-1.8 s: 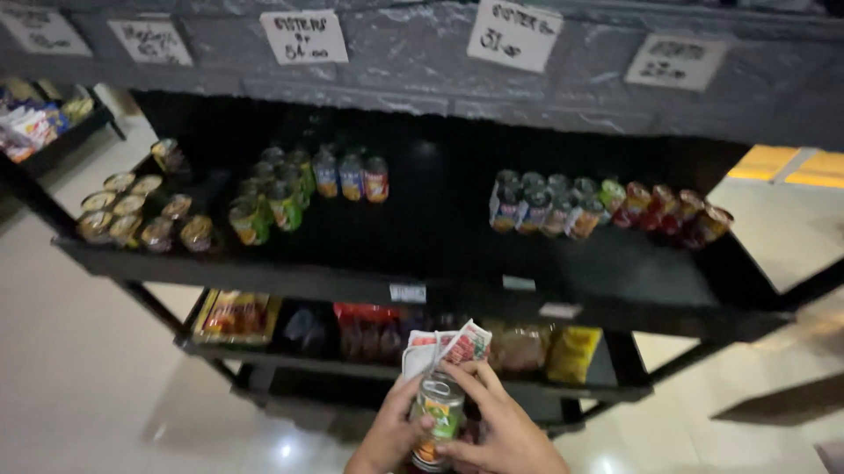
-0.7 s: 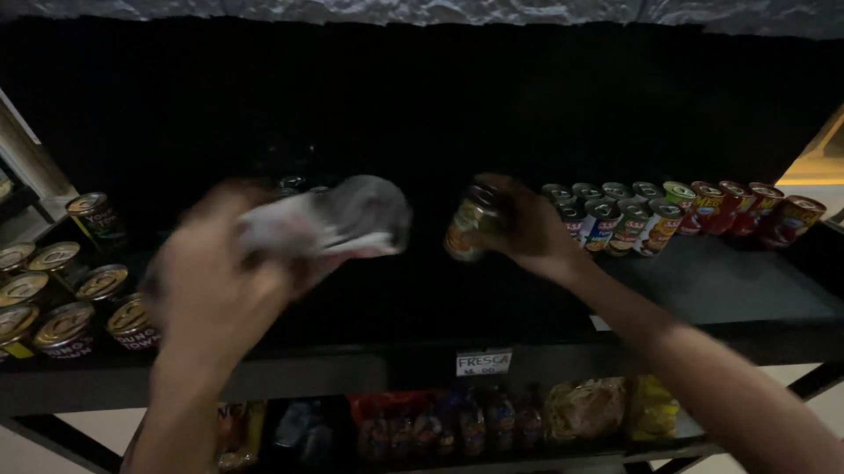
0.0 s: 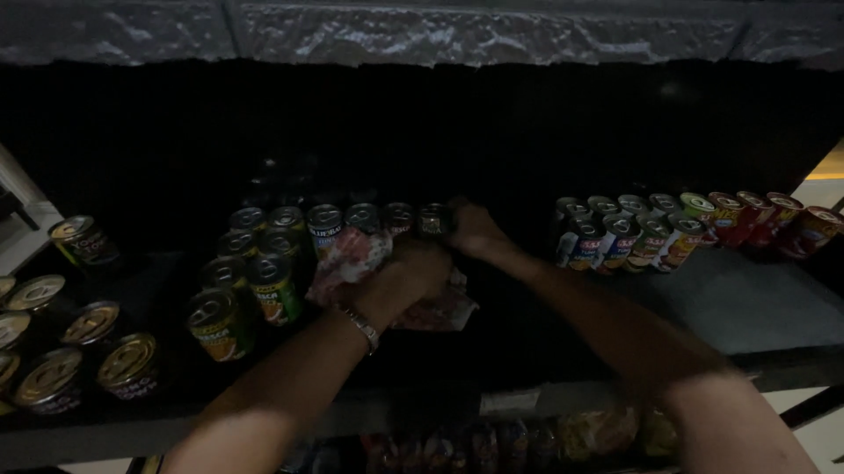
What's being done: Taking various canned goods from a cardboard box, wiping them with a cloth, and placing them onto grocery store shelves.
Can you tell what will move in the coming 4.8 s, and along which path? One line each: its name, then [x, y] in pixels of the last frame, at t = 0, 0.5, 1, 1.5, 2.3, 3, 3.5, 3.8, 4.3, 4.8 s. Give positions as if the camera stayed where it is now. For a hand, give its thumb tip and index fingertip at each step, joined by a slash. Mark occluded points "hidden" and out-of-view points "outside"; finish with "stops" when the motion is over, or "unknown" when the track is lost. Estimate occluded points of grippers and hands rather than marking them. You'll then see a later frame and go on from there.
floral cloth: [382, 276] [405, 270] outside outside hidden hidden outside hidden outside outside
left hand: [434, 285]/[427, 255] [460, 254]/[444, 226] outside outside unknown
right hand: [443, 229]/[443, 227] [472, 246]/[460, 222] outside unknown

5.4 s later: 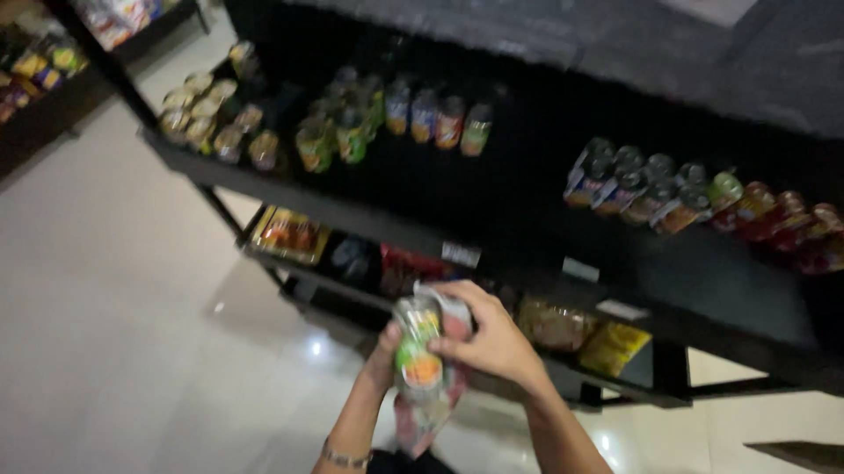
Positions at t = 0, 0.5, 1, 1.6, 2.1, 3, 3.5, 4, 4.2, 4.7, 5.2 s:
floral cloth: [433, 382] hidden hidden [407, 146] [416, 159] outside outside outside outside outside outside
green-label can: [418, 345] [454, 298] [491, 220] [522, 133] [518, 133] hidden hidden hidden hidden hidden hidden
right hand: [433, 339]/[435, 283] [448, 305]/[435, 274] [476, 237]/[507, 193] [495, 135]/[511, 106] [511, 140]/[538, 109] outside outside outside outside outside outside

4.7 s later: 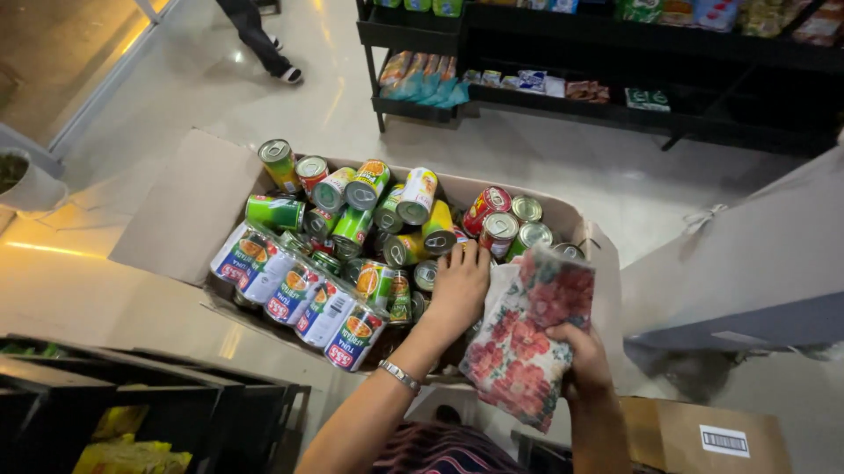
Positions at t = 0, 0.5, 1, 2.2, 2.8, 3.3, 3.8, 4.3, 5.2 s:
floral cloth: [530, 336] [538, 323] [314, 468] outside outside outside outside outside outside
green-label can: [469, 286] [458, 299] hidden outside outside outside outside outside outside
left hand: [475, 283]/[477, 249] [466, 303]/[446, 265] [334, 455]/[328, 412] outside outside outside outside outside outside
right hand: [553, 329]/[547, 298] [553, 348]/[542, 336] outside/[311, 435] outside outside outside outside outside outside

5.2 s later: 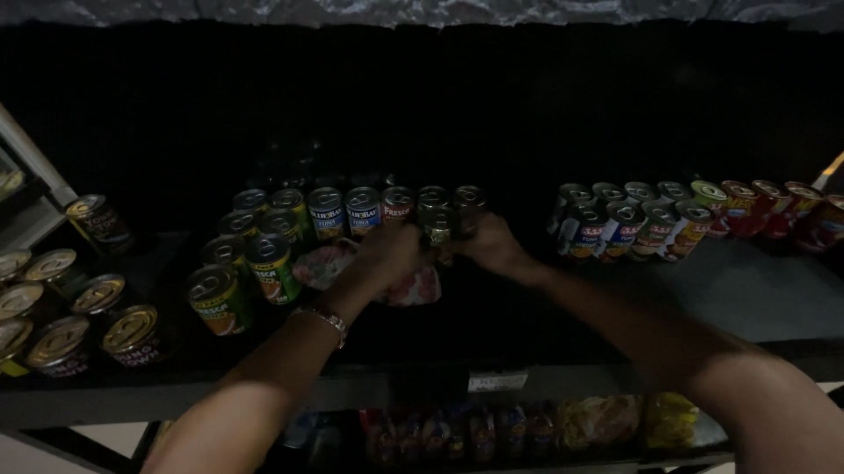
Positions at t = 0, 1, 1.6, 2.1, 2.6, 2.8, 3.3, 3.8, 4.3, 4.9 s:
floral cloth: [369, 274] [552, 288] outside hidden hidden hidden hidden hidden hidden hidden
left hand: [429, 252]/[416, 242] [572, 248]/[558, 238] outside unknown
right hand: [446, 249]/[449, 240] [597, 353]/[609, 257] outside unknown

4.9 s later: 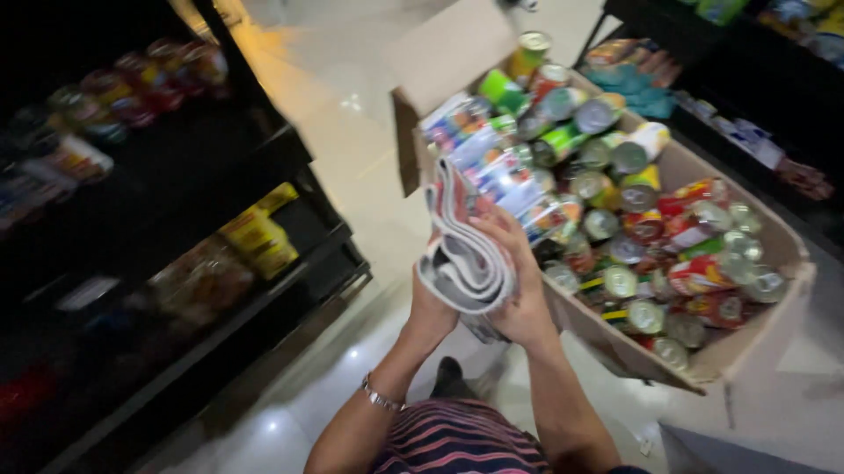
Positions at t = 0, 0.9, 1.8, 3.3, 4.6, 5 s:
floral cloth: [464, 257] [227, 349] outside outside outside outside
green and yellow can: [470, 268] [179, 380] outside outside hidden hidden
left hand: [472, 262]/[471, 228] [217, 396]/[146, 362] outside outside outside outside
right hand: [461, 297]/[482, 218] [247, 316]/[215, 330] outside outside outside outside

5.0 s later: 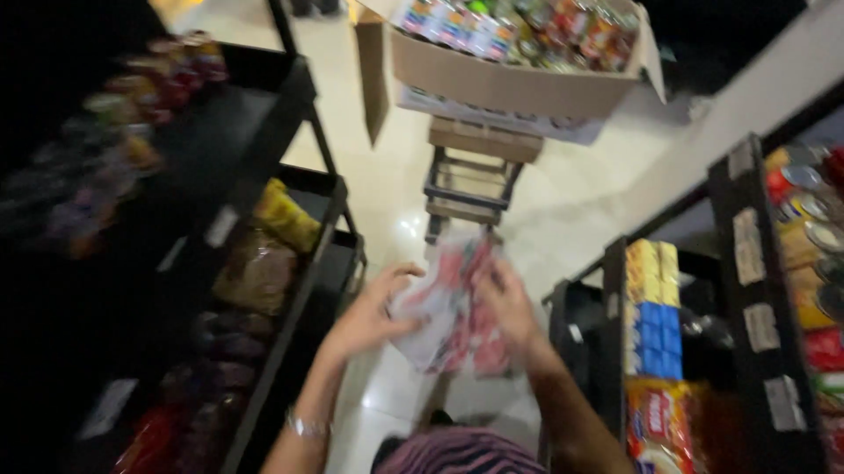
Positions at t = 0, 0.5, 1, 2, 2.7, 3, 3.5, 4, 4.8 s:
floral cloth: [451, 305] [494, 206] [493, 121] [608, 10] [557, 25] [588, 4] [578, 9] [486, 29] [457, 14]
green-label can: hidden hidden hidden outside outside outside outside outside [459, 17]
left hand: [420, 320]/[415, 280] [483, 189]/[489, 192] [456, 115]/[491, 129] outside [515, 57]/[505, 42] [545, 15]/outside outside outside [462, 15]/[442, 15]
right hand: [477, 280]/[474, 261] [507, 177]/[531, 156] [465, 142]/[494, 115] [584, 31]/[593, 18] [554, 35]/[553, 21] [573, 10]/[572, 6] [562, 5]/outside [523, 24]/[515, 16] [472, 7]/[443, 23]

